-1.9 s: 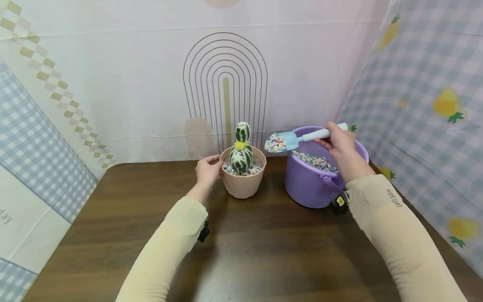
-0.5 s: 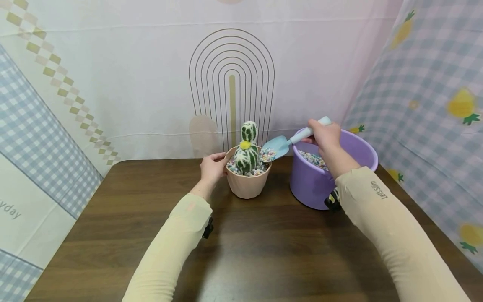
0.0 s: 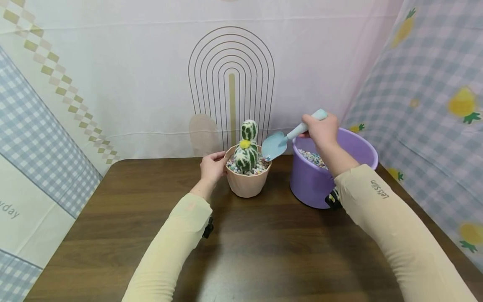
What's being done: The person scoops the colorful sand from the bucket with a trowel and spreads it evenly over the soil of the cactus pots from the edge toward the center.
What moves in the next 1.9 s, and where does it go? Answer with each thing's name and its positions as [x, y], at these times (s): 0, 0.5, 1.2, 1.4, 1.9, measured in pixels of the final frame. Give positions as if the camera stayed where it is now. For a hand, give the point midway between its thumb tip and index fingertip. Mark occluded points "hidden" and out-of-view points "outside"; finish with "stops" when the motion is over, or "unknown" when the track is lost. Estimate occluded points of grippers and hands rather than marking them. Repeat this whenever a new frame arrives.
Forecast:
light blue trowel: [289, 137] [289, 135] [286, 137] [287, 136] [315, 126]
left hand: [229, 155] [229, 155] [229, 155] [229, 155] [220, 134]
right hand: [308, 120] [308, 119] [297, 122] [301, 121] [338, 110]

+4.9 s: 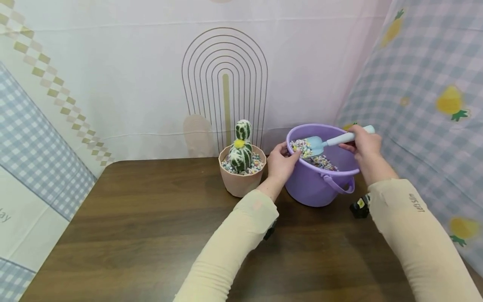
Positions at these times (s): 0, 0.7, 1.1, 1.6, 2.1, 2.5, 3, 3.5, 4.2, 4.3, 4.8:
light blue trowel: [328, 143] [342, 140] [345, 139] [341, 135] [337, 133] [337, 134] [331, 136] [322, 137] [309, 139] [307, 140] [294, 140]
left hand: [295, 147] [295, 147] [290, 137] [224, 131] [224, 161] [220, 160] [220, 159] [223, 161] [225, 158] stops
right hand: [352, 130] [370, 130] [373, 130] [369, 127] [365, 125] [365, 126] [358, 127] [347, 129] [334, 130] [332, 130] [319, 126]

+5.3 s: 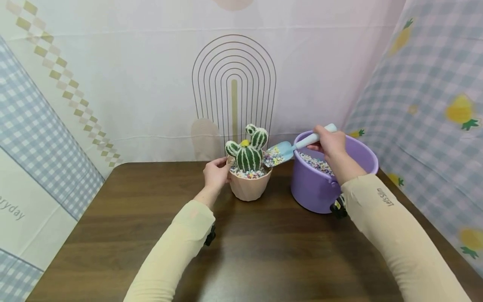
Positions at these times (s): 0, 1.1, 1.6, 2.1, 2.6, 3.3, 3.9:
light blue trowel: [296, 146] [298, 144] [301, 143] [300, 144] [293, 143] [290, 140] [299, 135]
right hand: [318, 132] [321, 130] [326, 130] [324, 130] [313, 128] [306, 127] [315, 122]

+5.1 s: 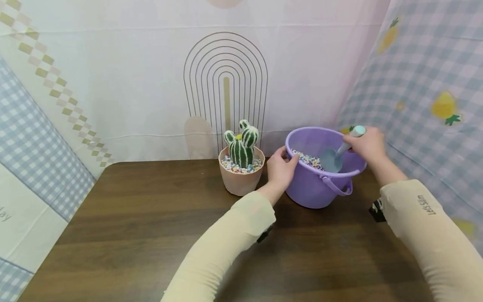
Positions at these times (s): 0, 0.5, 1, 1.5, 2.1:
light blue trowel: [340, 151] [334, 159] [328, 154] [328, 145] [335, 142]
right hand: [349, 139] [340, 144] [346, 139] [350, 134] [361, 132]

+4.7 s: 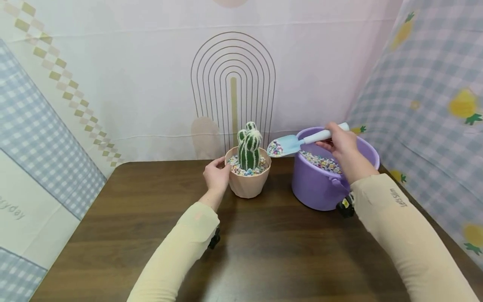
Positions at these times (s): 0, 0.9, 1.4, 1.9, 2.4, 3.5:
light blue trowel: [303, 141] [293, 142] [291, 139] [290, 136] [289, 134] [348, 147]
right hand: [329, 129] [313, 127] [310, 123] [306, 120] [307, 118] [364, 121]

